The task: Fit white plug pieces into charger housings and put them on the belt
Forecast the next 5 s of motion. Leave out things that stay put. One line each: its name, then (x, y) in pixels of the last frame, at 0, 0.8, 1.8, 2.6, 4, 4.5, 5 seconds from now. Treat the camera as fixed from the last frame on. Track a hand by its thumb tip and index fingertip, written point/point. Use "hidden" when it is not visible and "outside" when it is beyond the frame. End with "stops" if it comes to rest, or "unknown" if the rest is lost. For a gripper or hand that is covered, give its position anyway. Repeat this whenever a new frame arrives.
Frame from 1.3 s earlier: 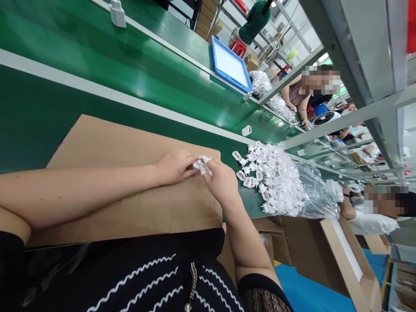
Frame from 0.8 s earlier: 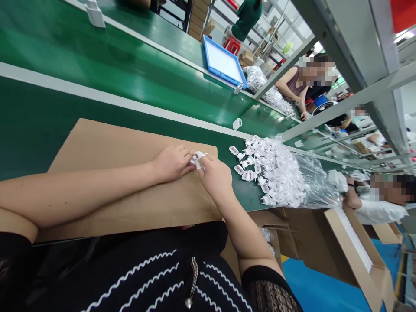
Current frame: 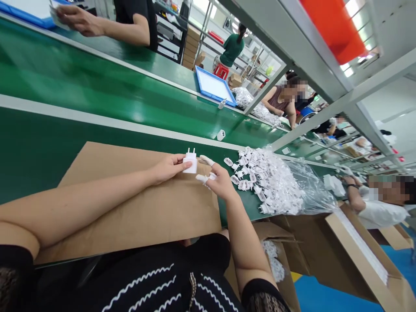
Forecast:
white charger housing: (190, 165) (177, 119) (124, 95) stops
white two-pin plug piece: (190, 155) (179, 116) (121, 85) stops
white charger housing: (221, 135) (221, 135) (197, 169) (179, 170) (172, 114) (213, 159) (206, 158)
white two-pin plug piece: hidden (217, 162) (205, 168) (184, 170) (172, 109) (212, 150) (209, 147)
left hand: (194, 163)/(196, 162) (180, 123)/(175, 114) (191, 174)/(188, 167) (189, 177)/(184, 176) (174, 120)/(168, 113) (207, 155)/(202, 158) (200, 162)/(196, 152)
right hand: (201, 175)/(203, 156) (215, 168)/(214, 165) (206, 173)/(203, 166) (189, 171)/(186, 167) (230, 168)/(228, 163) (201, 163)/(203, 149) (195, 167)/(199, 154)

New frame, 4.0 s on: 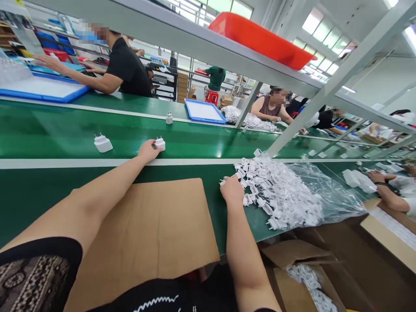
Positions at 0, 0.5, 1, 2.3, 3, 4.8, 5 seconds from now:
white charger housing: (160, 145) (193, 179) (186, 180) (156, 142) (144, 145) stops
white two-pin plug piece: (159, 140) (193, 171) (189, 169) (155, 138) (143, 139) stops
white two-pin plug piece: hidden hidden hidden (197, 182) (187, 187) (195, 187) (195, 187)
left hand: (166, 149)/(160, 144) (193, 176)/(192, 179) (186, 184)/(186, 175) (160, 145)/(149, 138) (183, 172)/(182, 172) (178, 173)/(186, 167) (179, 174)/(186, 168)
right hand: (226, 184)/(224, 179) (191, 185)/(192, 170) (185, 190)/(187, 176) (196, 182)/(195, 177) (184, 188)/(188, 184) unknown

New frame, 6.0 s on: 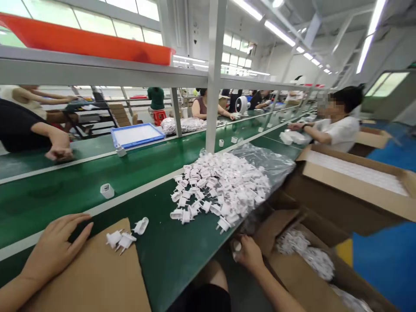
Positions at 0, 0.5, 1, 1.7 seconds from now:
left hand: (89, 228)/(89, 222) outside outside unknown

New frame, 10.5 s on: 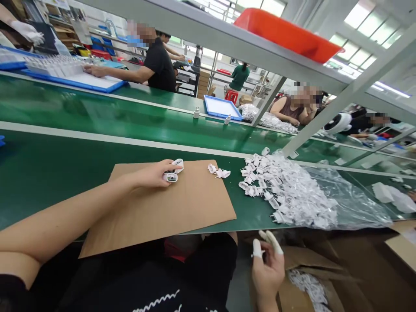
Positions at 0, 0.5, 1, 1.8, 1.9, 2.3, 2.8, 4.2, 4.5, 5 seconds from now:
white charger housing: (170, 178) (156, 171) (147, 166) (154, 168) (156, 170) (166, 172) (164, 172) (155, 172) (158, 172) (147, 132)
white two-pin plug piece: (212, 168) (212, 168) (212, 168) (199, 163) (198, 164) (191, 168) (174, 171) (161, 171) (162, 170) (152, 133)
left hand: (169, 183)/(183, 168) (169, 178)/(173, 164) (161, 178)/(162, 170) (171, 186)/(177, 171) (173, 185)/(176, 174) (175, 185)/(177, 180) (178, 185)/(177, 181) (174, 183)/(177, 176) (175, 183)/(177, 180) (171, 152)/(169, 146)

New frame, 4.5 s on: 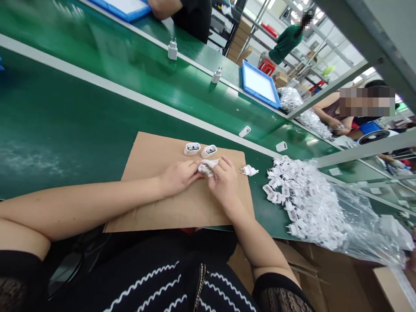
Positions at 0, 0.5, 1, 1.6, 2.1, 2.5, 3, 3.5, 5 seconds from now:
white charger housing: (203, 168) (234, 128) (212, 102) (218, 98) stops
white charger housing: (245, 132) (245, 132) (245, 132) (237, 124) (271, 154) (228, 174) (223, 168) (220, 166) (209, 99)
white two-pin plug piece: (207, 166) (226, 124) (211, 97) (220, 90) stops
white two-pin plug piece: (247, 170) (246, 169) (243, 162) (247, 159) (260, 153) (238, 158) (233, 165) (222, 166) (198, 95)
white two-pin plug piece: (253, 172) hidden hidden hidden (260, 163) (245, 167) (241, 173) (233, 175) (240, 159)
left hand: (204, 173)/(204, 168) (207, 137)/(206, 127) (199, 108)/(195, 102) (221, 126)/(230, 120) (242, 147)/(234, 143) (225, 181)/(221, 172) (222, 175)/(222, 166) (222, 174)/(220, 169) (199, 104)/(195, 98)
right hand: (211, 169)/(205, 173) (246, 172)/(249, 164) (243, 164)/(245, 159) (244, 158)/(248, 155) (257, 155)/(260, 148) (237, 162)/(240, 153) (233, 166)/(233, 162) (229, 173)/(219, 163) (235, 157)/(233, 153)

